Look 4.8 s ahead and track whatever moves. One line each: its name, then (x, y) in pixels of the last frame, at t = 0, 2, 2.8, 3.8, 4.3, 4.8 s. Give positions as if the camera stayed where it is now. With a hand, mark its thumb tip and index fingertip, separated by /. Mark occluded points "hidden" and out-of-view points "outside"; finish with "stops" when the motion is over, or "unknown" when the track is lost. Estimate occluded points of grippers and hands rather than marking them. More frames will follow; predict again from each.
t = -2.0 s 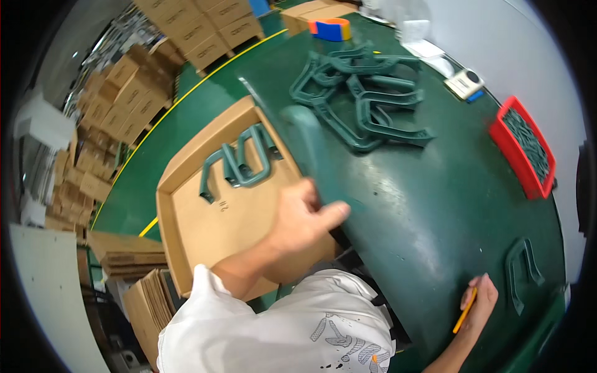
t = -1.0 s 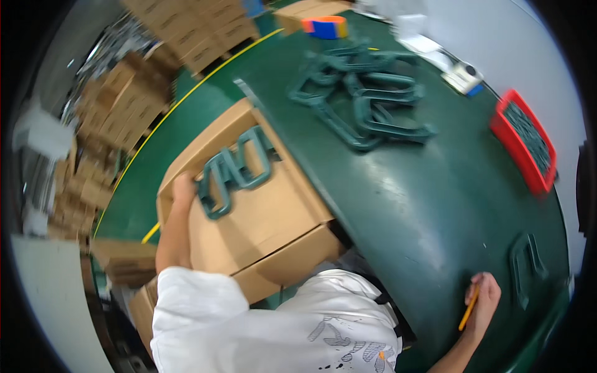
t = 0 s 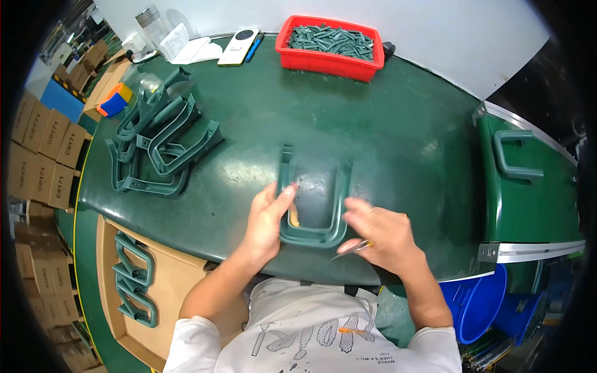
green U-shaped plastic handle: (314, 207) (277, 199) (241, 179) (249, 182) (239, 185) (224, 195)
yellow utility knife: (364, 245) (343, 212) (354, 232) (347, 239) (349, 240) (342, 254)
left hand: (294, 186)/(300, 190) (254, 204)/(263, 187) (297, 237)/(288, 216) (294, 247)/(289, 226) (292, 250)/(285, 225) (281, 255)/(272, 225)
right hand: (343, 242)/(347, 213) (321, 201)/(320, 189) (340, 237)/(341, 219) (332, 241)/(340, 234) (335, 242)/(342, 233) (327, 254)/(330, 250)

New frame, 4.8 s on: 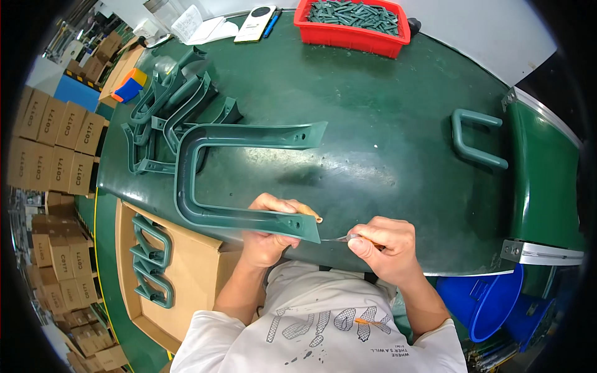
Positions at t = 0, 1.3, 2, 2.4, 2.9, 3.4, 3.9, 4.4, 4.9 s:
green U-shaped plastic handle: (235, 177) (252, 180) (265, 185) (264, 191) (264, 200) (267, 201) (267, 202) (275, 178) (265, 186)
yellow utility knife: (364, 242) (359, 254) (388, 191) (387, 190) (394, 216) (391, 222) (390, 219) (380, 209) (357, 224)
left hand: (298, 241)/(290, 209) (311, 249)/(305, 221) (310, 263)/(310, 231) (313, 271)/(313, 236) (298, 280)/(303, 249) (296, 283)/(304, 251) (295, 283)/(304, 251) (286, 227)/(300, 203) (299, 225)/(304, 208)
right hand: (348, 242)/(351, 236) (345, 249)/(357, 266) (374, 190)/(379, 182) (374, 186)/(378, 181) (396, 181)/(382, 203) (388, 195)/(378, 220) (387, 195)/(377, 221) (377, 208)/(371, 218) (341, 227)/(346, 212)

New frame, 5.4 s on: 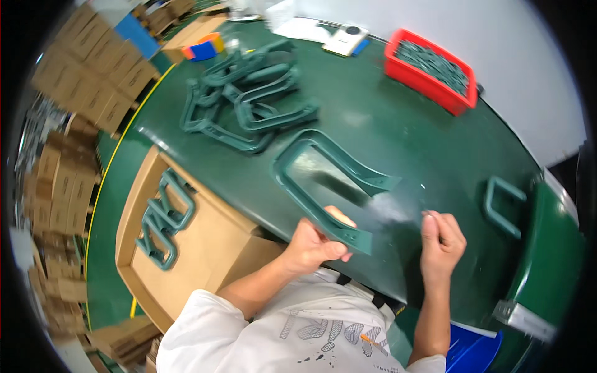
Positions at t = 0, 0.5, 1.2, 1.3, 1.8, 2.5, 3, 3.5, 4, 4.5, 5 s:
green U-shaped plastic handle: (324, 184) (116, 241) (139, 264) stops
green U-shaped plastic handle: (502, 205) (502, 205) (502, 205) (502, 205) (508, 210) (381, 213) (379, 198) (412, 240) (370, 192) (375, 210) (339, 164)
yellow utility knife: (429, 217) (447, 203) (449, 205) (447, 206) (491, 223) (422, 264) (408, 245) (411, 249) (475, 293) (404, 239) (411, 238)
left hand: (346, 248)/(350, 229) (141, 245)/(141, 252) (175, 266)/(179, 266) (173, 256)/(174, 258) (185, 198)/(183, 195) (353, 199)/(351, 199) (374, 205)/(366, 195) (401, 258)/(398, 255) (349, 184)/(343, 177) (346, 205)/(369, 180) (368, 224)/(363, 203)
right hand: (428, 217)/(428, 216) (448, 205)/(452, 203) (448, 207)/(452, 205) (447, 208)/(450, 204) (483, 209)/(493, 207) (408, 244)/(417, 222) (402, 218)/(402, 206) (400, 215)/(400, 225) (485, 277)/(471, 285) (390, 228)/(396, 215) (407, 241)/(408, 223)

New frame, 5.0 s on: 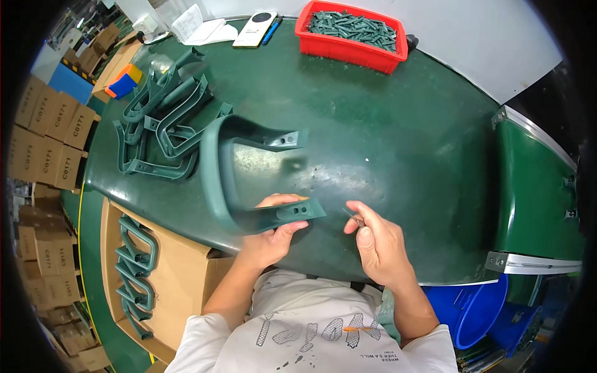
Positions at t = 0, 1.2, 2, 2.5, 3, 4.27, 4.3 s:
green U-shaped plastic handle: (247, 173) (239, 183) (267, 207) (253, 189) (252, 184) (265, 195) (261, 195)
yellow utility knife: (360, 222) (352, 253) (337, 226) (339, 257) (343, 258) (364, 220) (376, 207)
left hand: (308, 221)/(295, 201) (294, 249)/(288, 219) (320, 284)/(315, 248) (303, 258)/(300, 229) (297, 237)/(295, 212) (299, 252)/(300, 225) (298, 257)/(300, 229)
right hand: (354, 228)/(353, 206) (335, 253)/(339, 249) (327, 225)/(334, 224) (331, 251)/(334, 267) (327, 264)/(330, 253) (355, 215)/(364, 209) (363, 207)/(370, 203)

